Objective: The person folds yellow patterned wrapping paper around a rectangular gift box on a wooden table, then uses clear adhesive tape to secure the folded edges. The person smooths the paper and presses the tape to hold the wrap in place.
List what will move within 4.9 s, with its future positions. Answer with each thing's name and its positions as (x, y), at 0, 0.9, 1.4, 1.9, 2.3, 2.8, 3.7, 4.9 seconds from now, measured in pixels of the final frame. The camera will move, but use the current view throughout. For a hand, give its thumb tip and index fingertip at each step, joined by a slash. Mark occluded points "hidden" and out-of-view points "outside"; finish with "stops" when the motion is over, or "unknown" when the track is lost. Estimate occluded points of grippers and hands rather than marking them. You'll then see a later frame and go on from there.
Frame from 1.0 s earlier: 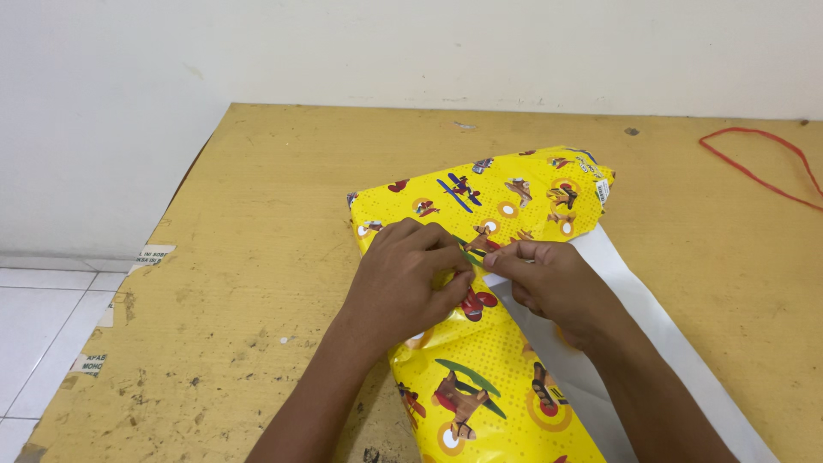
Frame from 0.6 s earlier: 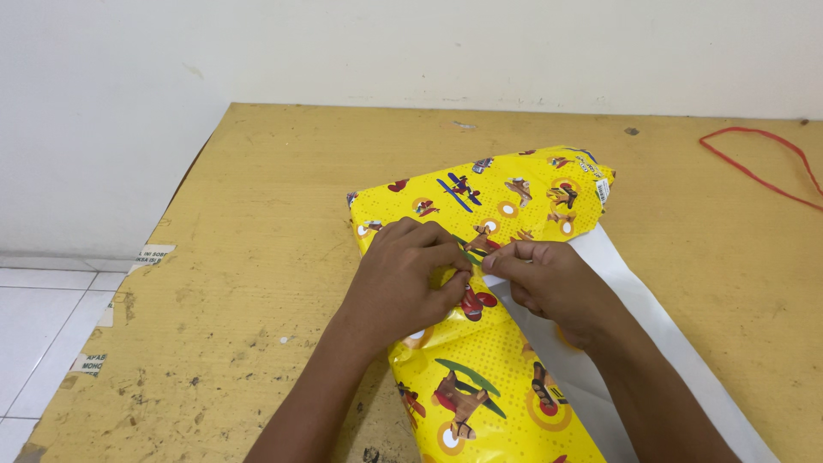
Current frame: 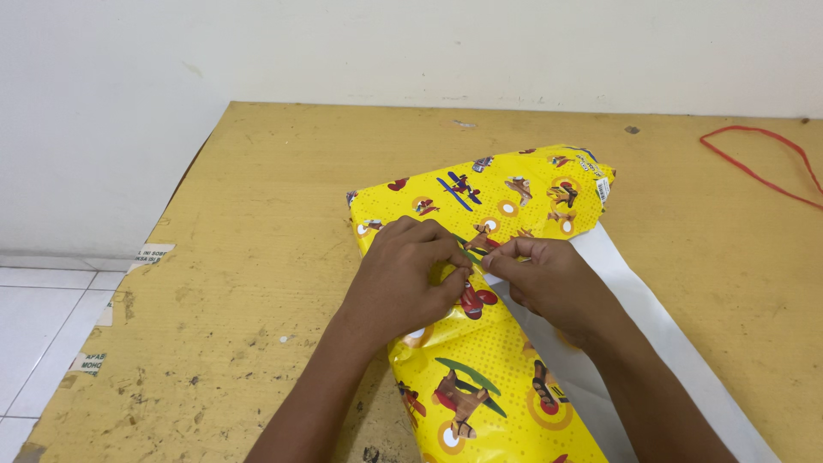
left hand: (459, 276)/(459, 270) (471, 275)/(457, 271) (469, 274)/(455, 270) (461, 277)/(457, 267) (460, 273)/(457, 267) (459, 275)/(456, 271) (459, 277)/(459, 261) (365, 227)/(369, 212)
right hand: (488, 264)/(493, 273) (490, 265)/(497, 274) (492, 259)/(512, 274) (487, 265)/(517, 280) (472, 272)/(522, 286) (471, 278)/(524, 290) (479, 263)/(523, 283) (540, 288)/(566, 293)

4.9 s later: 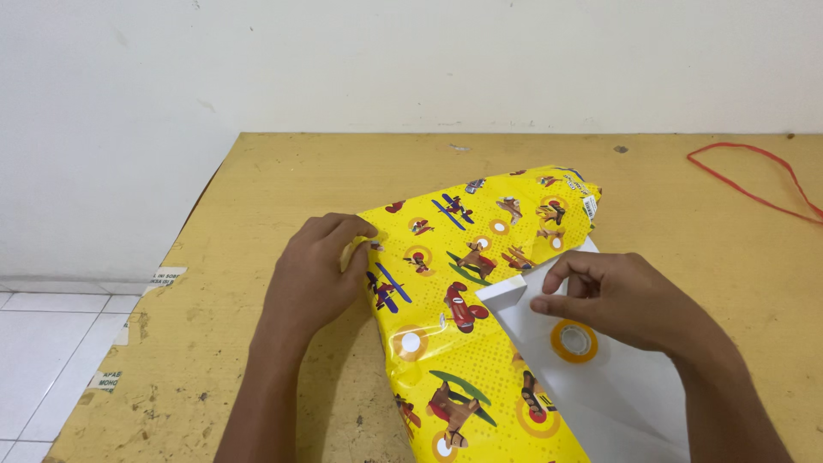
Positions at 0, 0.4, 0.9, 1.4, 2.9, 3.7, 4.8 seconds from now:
yellow roll of clear tape: (574, 340) (574, 340) (570, 332) (563, 328) (571, 322) stops
left hand: (364, 248)/(368, 234) (383, 275)/(391, 256) (351, 241)/(351, 216) (342, 240)/(341, 213) (434, 306)/(429, 254) stops
right hand: (534, 303)/(560, 307) (555, 366)/(562, 314) (561, 359)/(563, 319) (549, 351)/(554, 314) (522, 288)/(471, 332) (528, 300)/(480, 323) (527, 328)/(476, 356)

